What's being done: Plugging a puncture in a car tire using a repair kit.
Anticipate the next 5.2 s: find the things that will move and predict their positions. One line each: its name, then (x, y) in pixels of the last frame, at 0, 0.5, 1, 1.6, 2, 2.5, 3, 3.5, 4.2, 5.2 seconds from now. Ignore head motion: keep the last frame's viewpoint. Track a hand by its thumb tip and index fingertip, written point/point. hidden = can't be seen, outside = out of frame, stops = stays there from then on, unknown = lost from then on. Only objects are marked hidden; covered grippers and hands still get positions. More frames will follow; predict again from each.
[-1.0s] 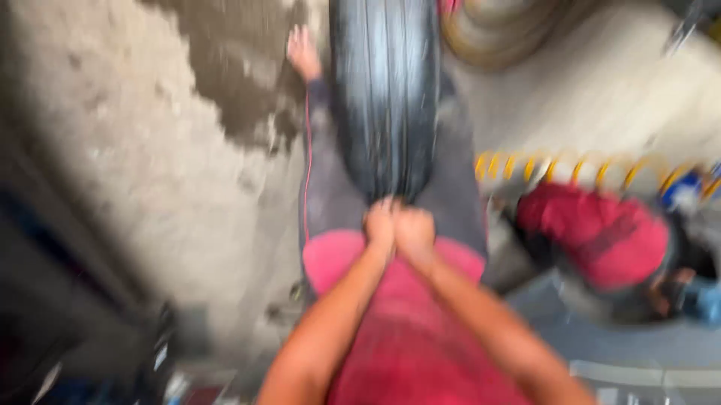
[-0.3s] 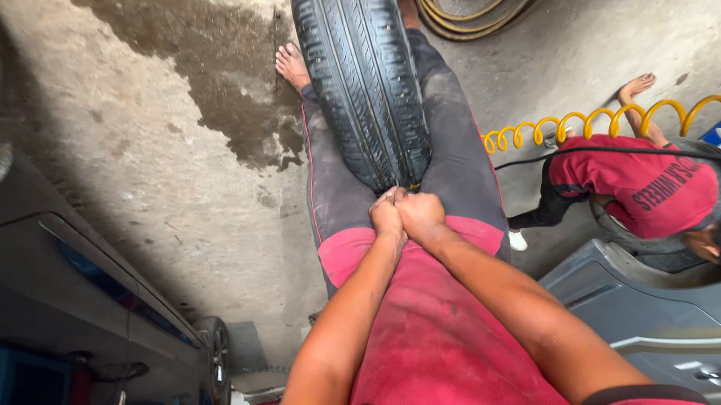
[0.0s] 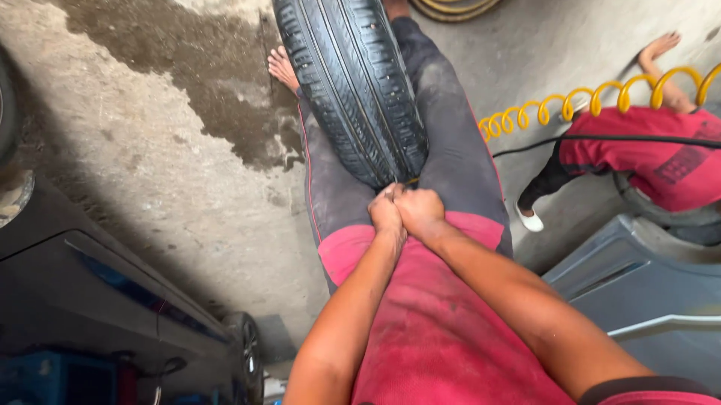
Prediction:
blue T-handle tire plug tool: (403, 196) (403, 217) (401, 186) (386, 207) (378, 220) (362, 243) (354, 222) (380, 215) (389, 177) (398, 190)
car tire on alloy wheel: (353, 84) (353, 84) (353, 84) (345, 163) (300, 118) (318, 105) (310, 112) (315, 110) (325, 95) (341, 75)
left hand: (392, 186)/(401, 183) (394, 195)/(401, 191) (386, 166)/(379, 158) (377, 214)/(340, 199) (353, 185)/(328, 159) (365, 175)/(340, 149) (366, 190)/(336, 162) (366, 189)/(338, 164) (368, 178)/(342, 164) (379, 176)/(391, 182)
right hand: (402, 203)/(406, 194) (406, 213)/(405, 202) (402, 202)/(408, 196) (397, 234)/(386, 210) (365, 202)/(366, 196) (369, 249)/(358, 233) (362, 220)/(334, 209) (392, 228)/(367, 208) (376, 188)/(391, 185) (395, 192)/(401, 190)

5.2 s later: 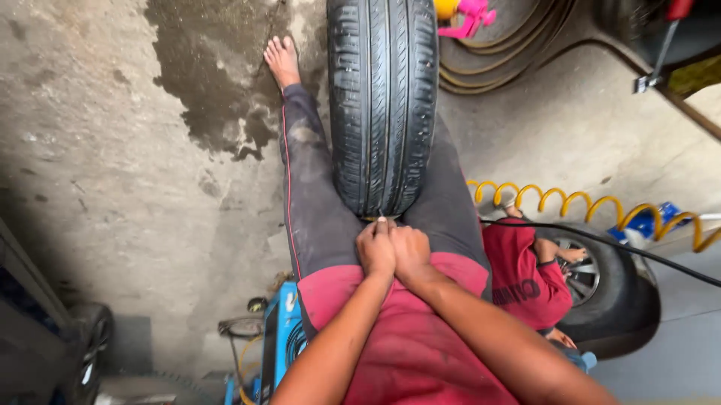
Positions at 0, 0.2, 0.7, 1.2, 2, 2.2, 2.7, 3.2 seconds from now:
blue T-handle tire plug tool: (391, 227) (390, 227) (389, 231) (392, 228) (423, 229) (385, 228) (387, 234) (410, 196)
car tire on alloy wheel: (383, 101) (383, 101) (383, 101) (383, 101) (424, 87) (396, 62) (386, 72) (390, 76)
left hand: (380, 210)/(386, 217) (379, 218)/(388, 224) (379, 219)/(388, 221) (383, 221)/(390, 224) (382, 195)/(361, 170) (381, 188)/(350, 148) (385, 191)/(354, 145) (387, 186)/(364, 145)
right hand: (387, 229)/(390, 228) (387, 232)/(390, 231) (386, 236)/(389, 233) (389, 237)/(391, 235) (404, 237)/(427, 219) (377, 239)/(389, 199) (395, 219)/(393, 204) (407, 212)/(414, 187)

